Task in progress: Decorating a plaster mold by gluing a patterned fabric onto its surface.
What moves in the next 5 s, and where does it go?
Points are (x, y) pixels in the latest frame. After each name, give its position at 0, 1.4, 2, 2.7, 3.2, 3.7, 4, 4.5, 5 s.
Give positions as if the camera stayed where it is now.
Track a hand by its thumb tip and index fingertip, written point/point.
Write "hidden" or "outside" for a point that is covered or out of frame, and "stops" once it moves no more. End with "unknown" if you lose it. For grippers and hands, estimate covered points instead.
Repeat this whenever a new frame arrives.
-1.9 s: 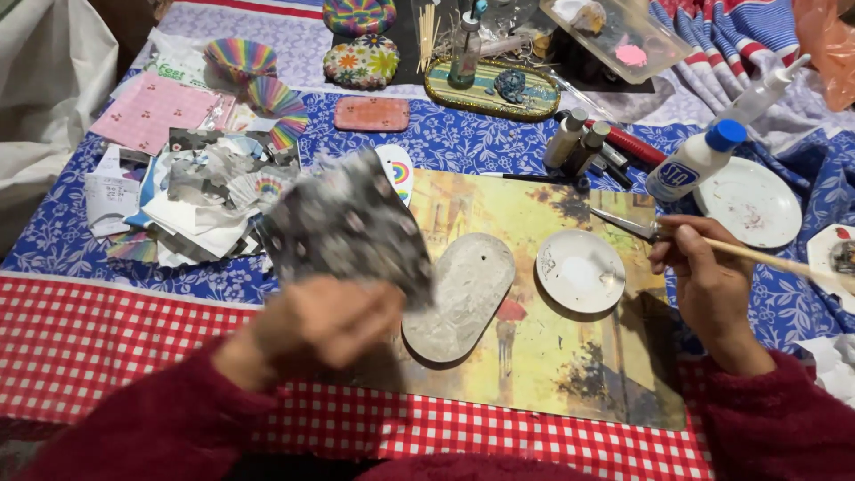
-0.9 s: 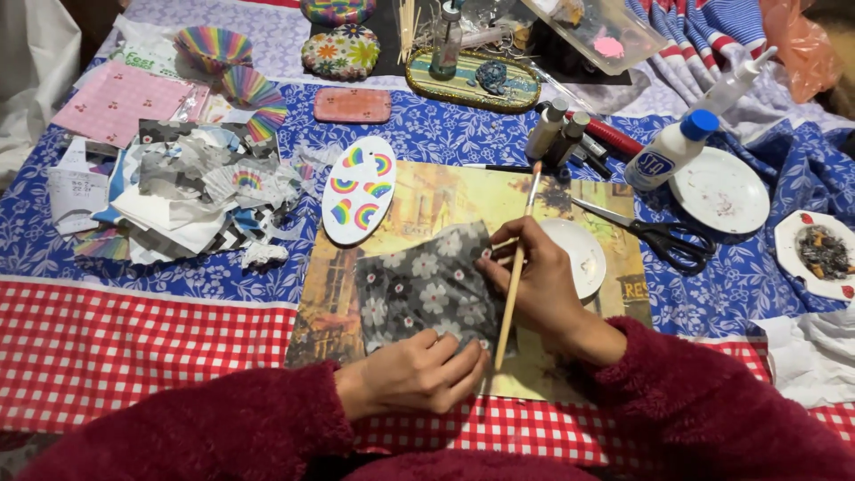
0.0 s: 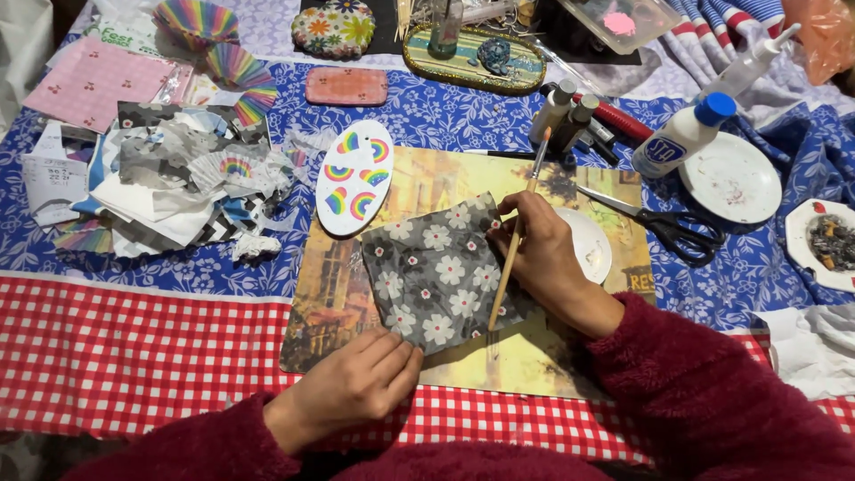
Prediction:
dark gray floral fabric: (436, 274) (429, 272) (432, 263) (447, 284) (415, 308) (304, 326) (310, 342) (302, 286) (302, 286)
wooden-handled paintbrush: (517, 235) (507, 255) (487, 293) (496, 217) (577, 262) (674, 190) (688, 191) (712, 208) (711, 185)
plain gray oval plaster mold: (442, 287) (442, 287) (442, 287) (442, 287) (442, 287) (442, 287) (442, 287) (452, 286) (467, 277)
left hand: (401, 373)/(413, 351) (478, 310)/(480, 259) (475, 347)/(468, 281) (403, 224)/(397, 201) (399, 307)/(413, 286) (324, 258)/(317, 230) (381, 311)/(370, 271) (396, 350)/(376, 312) (426, 345)/(394, 323)
right hand: (490, 233)/(505, 212) (489, 249)/(494, 228) (472, 284)/(470, 227) (475, 223)/(497, 195) (545, 247)/(542, 227) (609, 205)/(612, 218) (619, 204)/(620, 224) (630, 206)/(633, 212) (651, 193)/(645, 214)

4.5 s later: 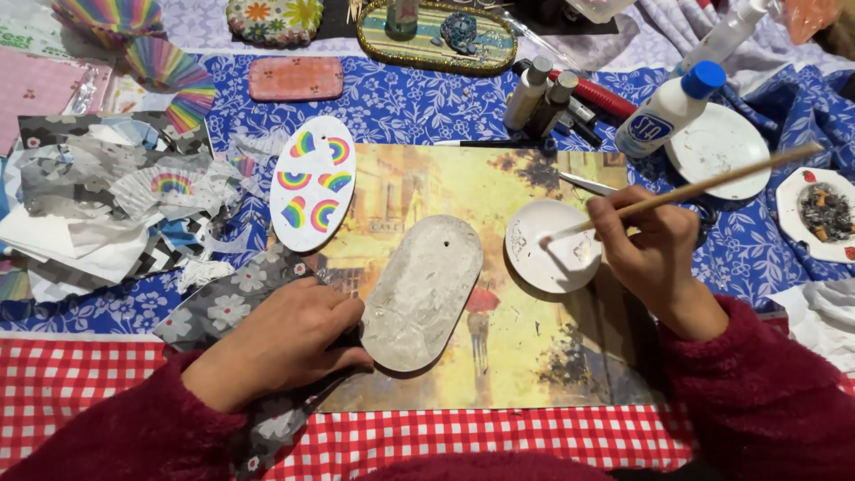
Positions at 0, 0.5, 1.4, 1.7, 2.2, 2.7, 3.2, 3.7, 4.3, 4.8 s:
wooden-handled paintbrush: (675, 196) (672, 171) (690, 169) (650, 184) (702, 178) (681, 166) (571, 229) (533, 257) (518, 235) (538, 265)
plain gray oval plaster mold: (421, 293) (435, 283) stops
left hand: (366, 367)/(341, 329) (397, 359)/(362, 339) (382, 387)/(345, 371) (381, 382)/(343, 369) (379, 375)/(339, 367) (382, 383)/(359, 364) (380, 381)/(390, 346) stops
right hand: (594, 198)/(597, 204) (614, 183)/(610, 204) (662, 162)/(654, 184) (637, 169)/(630, 192) (644, 180)/(637, 191) (667, 152)/(654, 176) (501, 243)/(504, 240) (476, 287)/(477, 286) (490, 241)/(492, 238) (491, 276)/(496, 272)

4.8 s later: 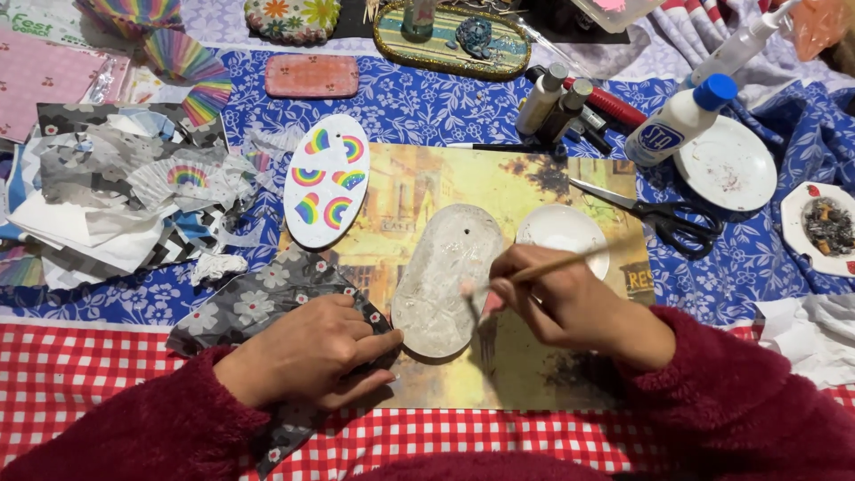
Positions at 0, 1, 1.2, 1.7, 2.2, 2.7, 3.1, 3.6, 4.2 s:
wooden-handled paintbrush: (548, 266) (558, 225) (557, 269) (547, 273) (564, 223) (599, 196) (563, 214) (575, 236) (532, 253)
right hand: (501, 275)/(506, 271) (509, 268)/(512, 268) (516, 270)/(516, 266) (505, 295)/(509, 293) (508, 265)/(511, 262) (532, 222)/(534, 219) (507, 251)/(508, 247) (501, 255)/(504, 248) (475, 272)/(473, 266)

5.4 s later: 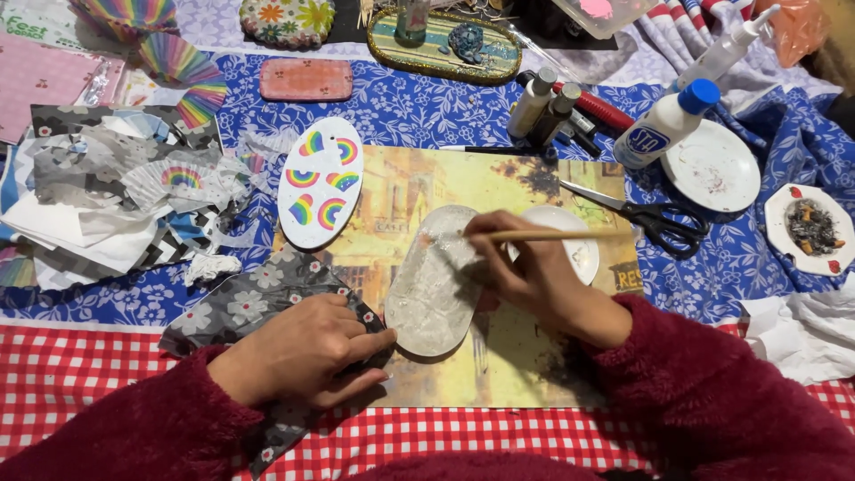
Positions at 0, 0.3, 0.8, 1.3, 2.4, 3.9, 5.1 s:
wooden-handled paintbrush: (528, 235) (539, 212) (561, 195) (646, 198) (698, 207) (714, 275) (654, 207)
right hand: (470, 253)/(464, 245) (479, 229)/(475, 221) (502, 203)/(501, 199) (592, 210)/(593, 212) (632, 224)/(622, 219) (643, 241)/(640, 241) (656, 192)/(645, 207)

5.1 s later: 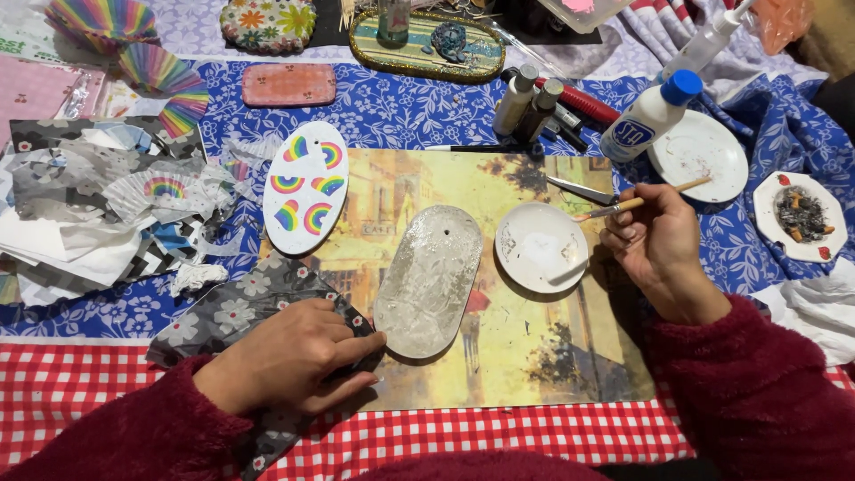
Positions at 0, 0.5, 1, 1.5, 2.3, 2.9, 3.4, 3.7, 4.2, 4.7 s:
wooden-handled paintbrush: (641, 200) (657, 190) (536, 210) (536, 221) (538, 221) (559, 186) (555, 192) (559, 206) (546, 221) (546, 214)
right hand: (643, 185)/(632, 201) (630, 183)/(614, 198) (480, 215)/(479, 212) (480, 219)/(478, 215) (489, 212)/(493, 214) (504, 189)/(510, 204) (496, 198)/(505, 204) (500, 205)/(506, 210) (494, 217)/(499, 217) (497, 217)/(505, 217)

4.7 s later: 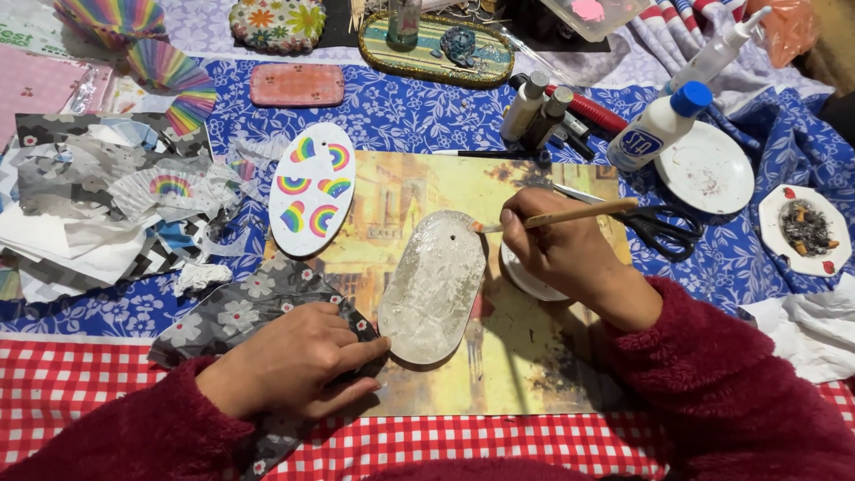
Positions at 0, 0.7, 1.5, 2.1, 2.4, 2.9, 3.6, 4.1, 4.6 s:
wooden-handled paintbrush: (553, 218) (574, 206) (593, 182) (564, 217) (566, 203) (556, 205) (542, 236) (561, 213) (556, 219)
right hand: (504, 220)/(512, 220) (511, 204)/(516, 209) (527, 187)/(522, 200) (508, 219)/(511, 215) (512, 213)/(517, 214) (506, 210)/(508, 216) (484, 227)/(488, 233) (497, 222)/(497, 231) (498, 228)/(505, 232)

